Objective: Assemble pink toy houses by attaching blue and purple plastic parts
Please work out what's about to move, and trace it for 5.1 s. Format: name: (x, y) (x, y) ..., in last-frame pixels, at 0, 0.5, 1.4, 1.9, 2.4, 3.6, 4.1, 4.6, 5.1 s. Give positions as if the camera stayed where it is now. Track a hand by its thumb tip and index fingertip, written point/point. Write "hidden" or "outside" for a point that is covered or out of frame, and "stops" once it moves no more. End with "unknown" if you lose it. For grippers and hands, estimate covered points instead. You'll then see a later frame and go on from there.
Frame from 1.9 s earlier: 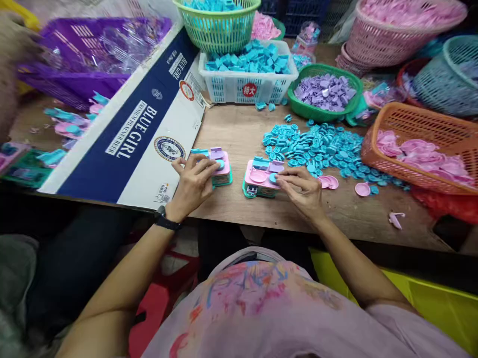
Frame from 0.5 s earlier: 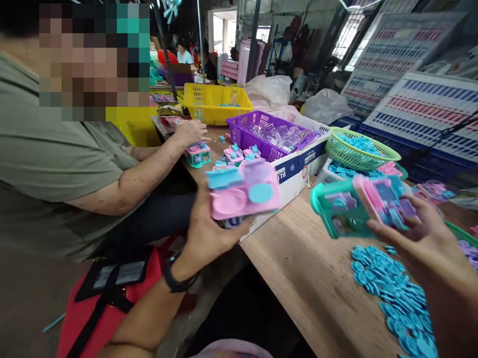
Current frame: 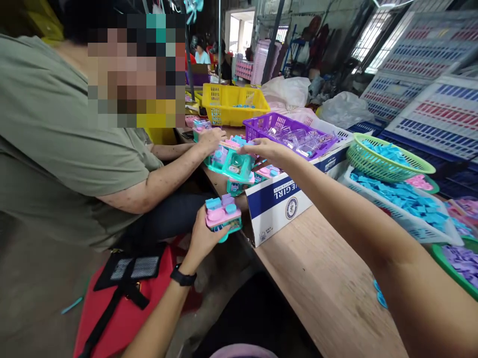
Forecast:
pink and teal toy house with blue and purple parts: (223, 216) (229, 190) (233, 192) (231, 172) hidden hidden hidden hidden hidden
pink and teal toy house with blue and purple parts: (233, 160) (258, 150) (262, 172) hidden hidden hidden hidden hidden hidden
left hand: (228, 223)/(214, 203) (228, 203)/(224, 182) (236, 200)/(227, 180) unknown
right hand: (235, 152)/(242, 147) (264, 146)/(270, 145) (256, 181)/(262, 170) unknown

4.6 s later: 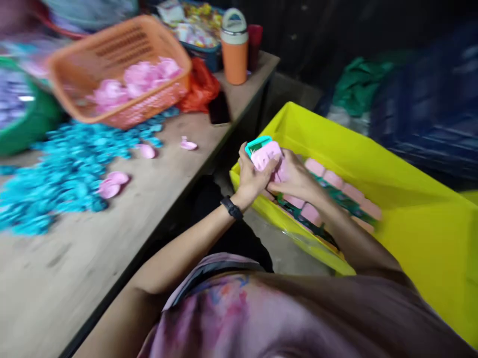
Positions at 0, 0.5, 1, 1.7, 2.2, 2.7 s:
teal toy house with plain pink top: (265, 158) (90, 240) (90, 235) (101, 234) (12, 277) outside
teal toy house with plain pink top: hidden hidden hidden hidden (291, 197) (226, 165)
left hand: (276, 155)/(256, 138) (93, 225)/(93, 219) (101, 238)/(68, 223) (104, 238)/(75, 220) unknown
right hand: (265, 181)/(272, 154) (127, 237)/(125, 227) (124, 231)/(113, 223) (143, 197)/(133, 191) (285, 196)/(289, 185) (230, 183)/(213, 115)

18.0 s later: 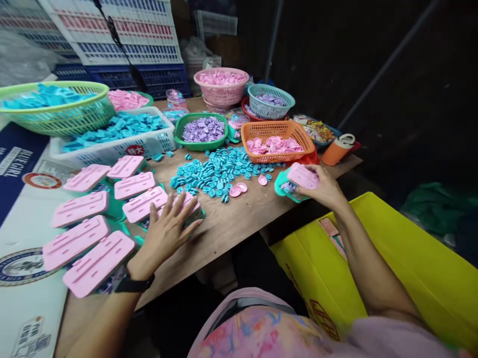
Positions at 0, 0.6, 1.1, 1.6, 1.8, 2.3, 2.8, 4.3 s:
teal toy house with plain pink top: (297, 182) (191, 146) (163, 153) stops
left hand: (195, 219)/(194, 198) (184, 224)/(192, 205) (102, 234)/(96, 215) (112, 162)/(117, 155) (102, 139)/(89, 133) (85, 145)/(83, 141) unknown
right hand: (295, 189)/(303, 168) (194, 154)/(192, 134) (170, 158)/(167, 149) (184, 133)/(182, 135) (140, 128)/(136, 127) (111, 138)/(110, 139) (102, 137)/(98, 135) (28, 161)/(30, 158)

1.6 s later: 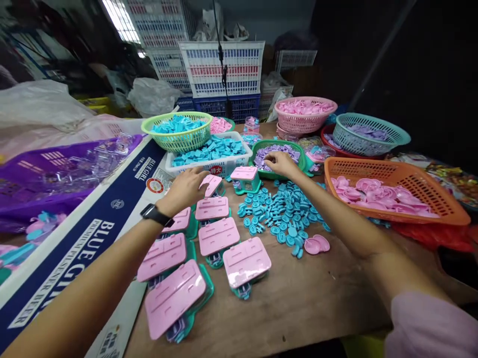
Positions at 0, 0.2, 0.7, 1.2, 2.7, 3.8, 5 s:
left hand: (206, 183)/(209, 175) (201, 158)/(193, 152) (188, 161)/(188, 157) unknown
right hand: (266, 162)/(263, 163) (229, 152)/(225, 150) (205, 157)/(203, 157) (199, 156)/(197, 153) (162, 177)/(162, 173) (190, 183)/(187, 181) (175, 183)/(179, 186)

